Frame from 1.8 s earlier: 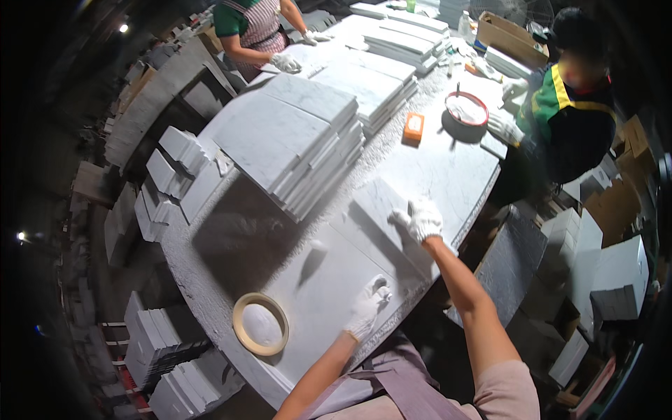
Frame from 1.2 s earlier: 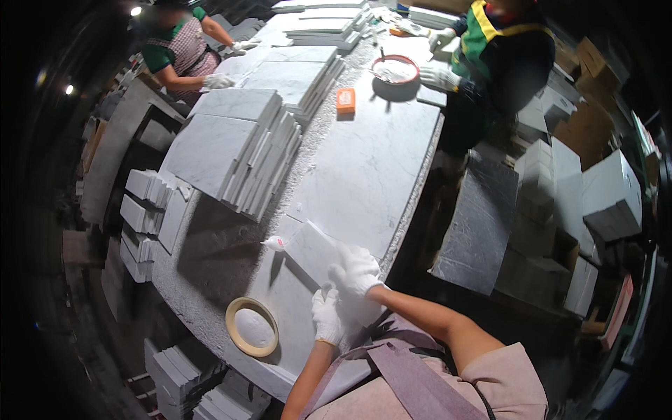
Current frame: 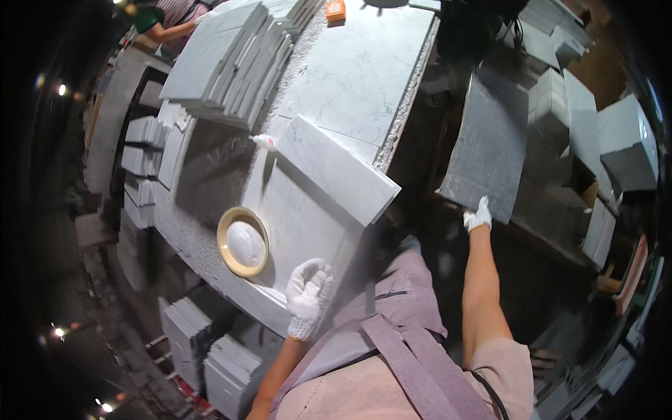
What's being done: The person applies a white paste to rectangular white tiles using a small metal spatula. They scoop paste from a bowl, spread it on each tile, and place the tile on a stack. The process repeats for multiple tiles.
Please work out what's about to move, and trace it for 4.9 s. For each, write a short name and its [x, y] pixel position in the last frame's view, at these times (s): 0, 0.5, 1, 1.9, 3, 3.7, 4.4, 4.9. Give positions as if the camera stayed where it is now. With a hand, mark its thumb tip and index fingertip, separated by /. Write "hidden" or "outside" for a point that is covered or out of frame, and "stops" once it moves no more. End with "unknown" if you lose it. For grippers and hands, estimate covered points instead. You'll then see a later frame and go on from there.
white marble tile bundle: [336, 170] [336, 170] [336, 170] [320, 161] [304, 152] stops
dark grey slab: [486, 145] [476, 202] [492, 178] [492, 178] hidden hidden hidden hidden
small whitish curled scrap: hidden hidden hidden hidden [333, 93] [318, 77] stops
left hand: [320, 272]/[315, 260] [330, 294]/[326, 282] [339, 246]/[330, 233] [326, 184]/[323, 182] [337, 94]/[324, 102] [369, 49]/[356, 45] [365, 37]/[357, 38] [380, 44]/[372, 43]
right hand: [486, 194]/[475, 201] [467, 275]/[451, 273] [418, 179]/[423, 187] [369, 179]/[393, 176] [344, 79]/[340, 86] outside outside outside

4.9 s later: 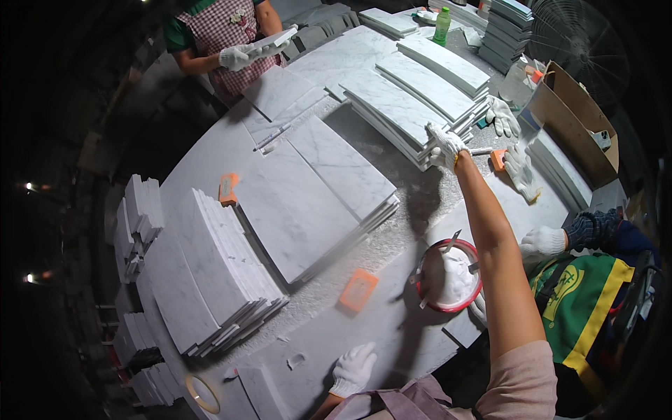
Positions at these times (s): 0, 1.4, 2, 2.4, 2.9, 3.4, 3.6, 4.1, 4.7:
white marble tile bundle: [391, 103] [388, 108] [387, 107] [388, 109] [389, 109] [385, 111] [386, 109] [377, 108] [365, 169]
left hand: [375, 356]/[371, 344] [425, 201]/[413, 185] [414, 132]/[389, 145] [413, 138]/[384, 141] [413, 133]/[400, 144] [391, 124]/[395, 128] [388, 121]/[389, 125] [382, 120]/[374, 130] [388, 266]/[348, 261]
right hand: [427, 122]/[429, 130] [431, 128]/[435, 134] [435, 124]/[431, 146] [434, 126]/[431, 135] [435, 129]/[429, 141] [422, 132]/[417, 145] [420, 125]/[421, 146] [375, 90]/[382, 104] [397, 136]/[374, 140]

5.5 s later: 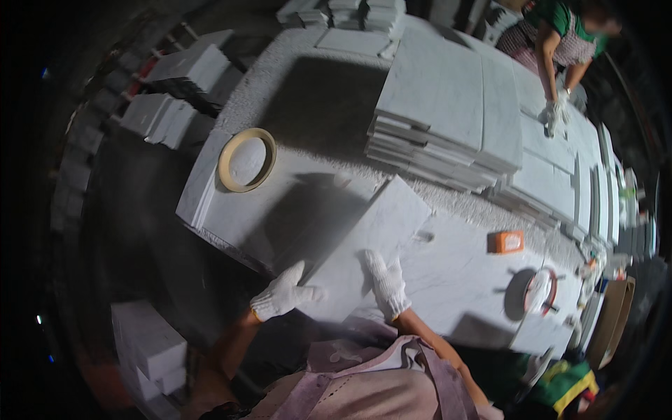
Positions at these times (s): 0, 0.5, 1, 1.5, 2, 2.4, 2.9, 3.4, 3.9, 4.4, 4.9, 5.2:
white marble tile bundle: [365, 247] [331, 244] stops
yellow bowl of white powder: [247, 160] [247, 160] [247, 160] [247, 160] [247, 160] [247, 160] [247, 160] [253, 158] [255, 186] [345, 322] [396, 297] [403, 280]
left hand: [324, 289]/[314, 266] [293, 268]/[291, 255] [261, 262]/[251, 257] [260, 312]/[259, 300] [245, 312]/[252, 306] [236, 285]/[243, 279] [220, 271]/[226, 266] [239, 170]/[245, 173] [234, 191]/[241, 184] [322, 302]/[335, 295] [347, 297]/[365, 278] [302, 245]/[312, 231]
right hand: [371, 251]/[364, 253] [336, 238]/[340, 239] [346, 254]/[355, 264] [378, 283]/[383, 272] [357, 281]/[363, 271] [356, 278]/[358, 273] [364, 286]/[368, 278] [339, 343]/[346, 337] [338, 341]/[348, 333] [361, 363]/[378, 332] [393, 322]/[407, 312] [400, 308]/[411, 297]

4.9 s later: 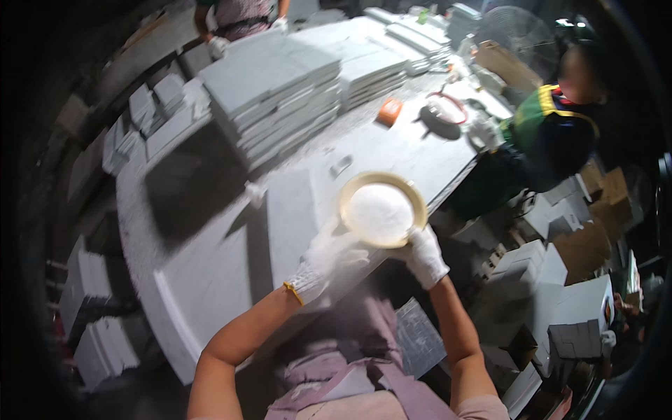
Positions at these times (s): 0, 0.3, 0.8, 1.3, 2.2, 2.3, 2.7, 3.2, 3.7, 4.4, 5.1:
white marble tile bundle: [294, 226] [294, 226] [294, 226] [294, 226] [297, 243] [292, 242] [283, 244] stops
yellow bowl of white powder: [382, 210] [371, 200] [356, 195] stops
small white glue bottle: [255, 193] [255, 193] [252, 193] [241, 262] [259, 277] [258, 279] [241, 273] [215, 256] [211, 265] [214, 265] [219, 251]
left hand: [356, 239]/[349, 224] [282, 256]/[277, 243] [262, 195]/[246, 187] [239, 261]/[235, 254] [256, 274]/[258, 270] [255, 276]/[252, 273] [233, 273]/[231, 269] [222, 253]/[211, 251] [220, 267]/[210, 267] [222, 267]/[213, 268] [230, 247]/[218, 253]
right hand: [407, 227]/[403, 215] [397, 219]/[392, 208] [381, 223]/[375, 221] [385, 287]/[382, 280] [311, 248]/[327, 225] [312, 249]/[323, 225] [301, 254]/[314, 227] [431, 163]/[442, 154] [429, 113]/[440, 100] [440, 97]/[444, 99] [362, 168]/[357, 171]

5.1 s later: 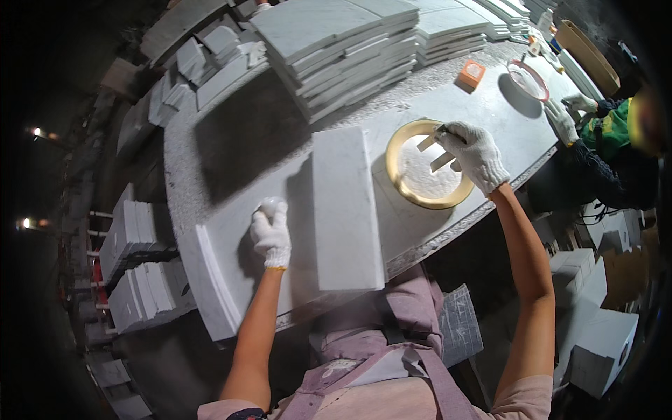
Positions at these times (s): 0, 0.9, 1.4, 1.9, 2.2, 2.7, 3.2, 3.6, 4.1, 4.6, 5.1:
small white glue bottle: [269, 208] [275, 209] [276, 242] [281, 249] [283, 249] [284, 250] [287, 250] [289, 249] [280, 245] [284, 228] [288, 228]
small metal spatula: [442, 161] [446, 191] [456, 192] [444, 193] [429, 182] [423, 184] [366, 195] [362, 195] [408, 206] [356, 208] [352, 207]
small metal spatula: [427, 143] [416, 150] stops
left hand: [282, 204]/[267, 209] [283, 205]/[273, 205] [291, 240]/[270, 235] [294, 248]/[277, 240] [295, 250]/[278, 241] [298, 250]/[282, 243] [301, 250]/[286, 243] [301, 250]/[286, 242] [292, 245]/[279, 237] [296, 228]/[279, 221] [299, 229]/[281, 222]
right hand: [442, 135]/[436, 136] [459, 190]/[458, 181] [467, 205]/[469, 190] [456, 207]/[458, 194] [443, 192]/[444, 184] [438, 191]/[439, 184] [386, 204]/[387, 192] [381, 207]/[381, 185] [412, 223]/[406, 218] [371, 215]/[361, 195] [371, 221]/[368, 203]

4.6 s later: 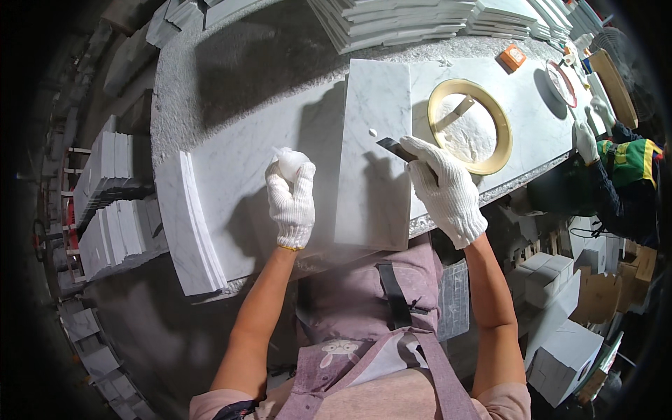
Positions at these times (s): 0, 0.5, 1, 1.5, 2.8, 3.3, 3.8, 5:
small white glue bottle: [291, 163] [295, 164] [294, 163] [294, 161] [294, 161] [294, 161] [320, 134] [344, 133]
small metal spatula: [396, 149] [386, 148] [409, 159] [403, 150] [382, 147] [382, 147] [354, 202] [347, 200]
left hand: [306, 165]/[285, 154] [309, 167]/[287, 155] [311, 167]/[289, 155] [311, 164]/[290, 155] [312, 164]/[290, 155] [310, 163]/[287, 153] [314, 151]/[313, 116] [324, 139]/[332, 114]
right hand: [414, 161]/[405, 136] [407, 169]/[405, 148] [426, 170]/[423, 160] [415, 176]/[413, 149] [402, 168]/[393, 149] [400, 176]/[394, 149] [367, 236]/[364, 200] [358, 234]/[356, 194]

